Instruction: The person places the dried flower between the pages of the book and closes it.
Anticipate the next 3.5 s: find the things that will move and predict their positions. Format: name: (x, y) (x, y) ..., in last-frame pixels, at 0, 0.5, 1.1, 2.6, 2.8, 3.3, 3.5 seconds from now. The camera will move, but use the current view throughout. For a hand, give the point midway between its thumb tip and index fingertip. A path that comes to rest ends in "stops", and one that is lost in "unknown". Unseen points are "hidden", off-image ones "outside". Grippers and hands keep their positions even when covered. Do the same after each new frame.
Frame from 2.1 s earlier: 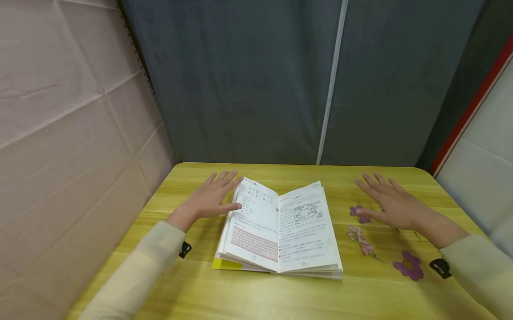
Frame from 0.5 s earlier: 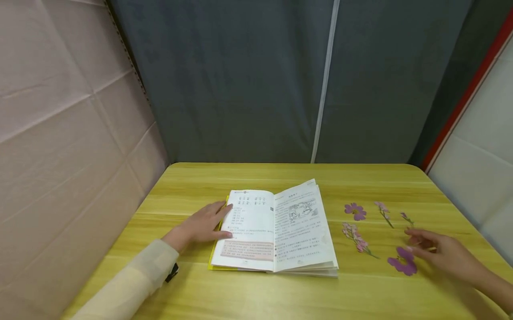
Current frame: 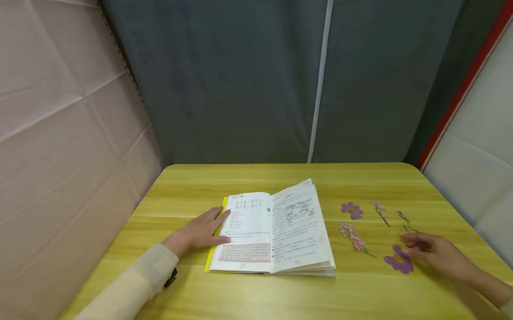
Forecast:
large purple pressed flower: (398, 260) (398, 260) (398, 261) (374, 221) (357, 212) (315, 203) (303, 201)
right hand: (406, 246) (402, 249) (399, 251) (380, 211) (364, 203) (320, 192) (308, 190)

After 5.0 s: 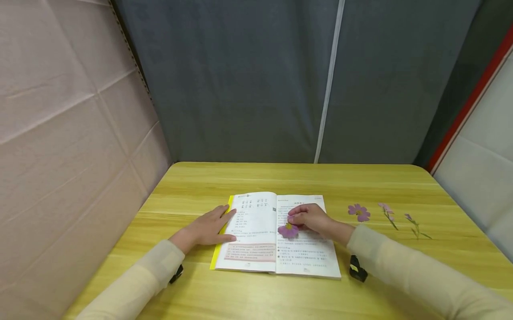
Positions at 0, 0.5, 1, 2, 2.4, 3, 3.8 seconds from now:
right hand: (289, 220) (286, 222) (288, 221) (308, 200) (311, 203) (310, 200) (309, 179)

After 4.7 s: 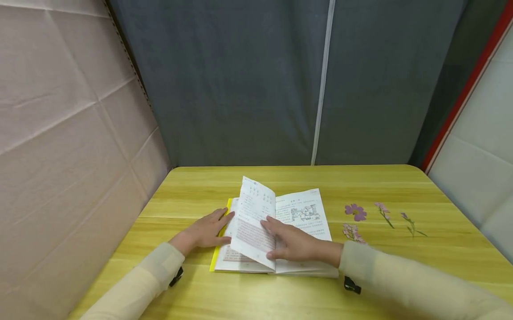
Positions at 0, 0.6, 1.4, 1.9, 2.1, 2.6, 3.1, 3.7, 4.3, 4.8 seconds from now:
right hand: (263, 239) (258, 253) unknown

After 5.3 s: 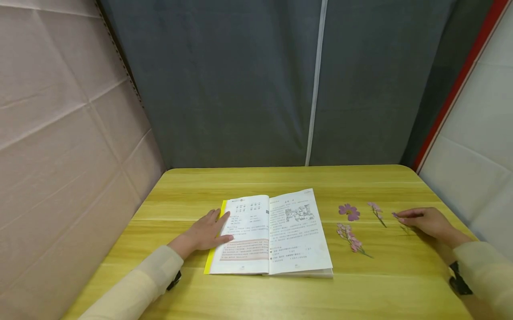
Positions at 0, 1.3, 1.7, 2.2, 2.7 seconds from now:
purple bud sprig with green leaves: (402, 223) (406, 219) (403, 214) (371, 202) (327, 196)
right hand: (402, 219) (409, 216) (403, 209) (369, 197) (327, 191)

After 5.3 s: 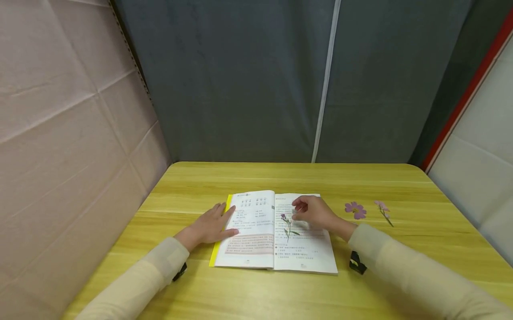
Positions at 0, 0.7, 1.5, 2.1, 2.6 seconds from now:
right hand: (293, 213) (308, 201) (310, 201) (309, 184) (310, 179)

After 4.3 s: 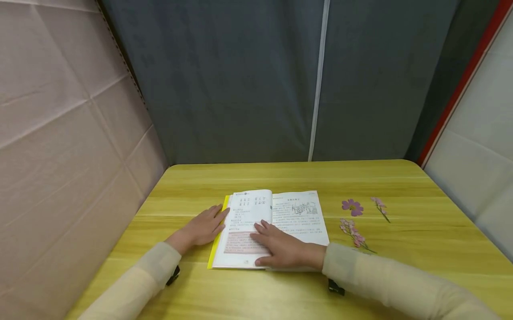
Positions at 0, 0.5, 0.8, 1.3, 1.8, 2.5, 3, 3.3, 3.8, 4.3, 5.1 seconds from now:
right hand: (252, 250) (251, 252) (251, 253) (250, 252) (265, 238) (326, 212) (368, 197) (380, 197) (384, 203) (382, 204) (380, 206)

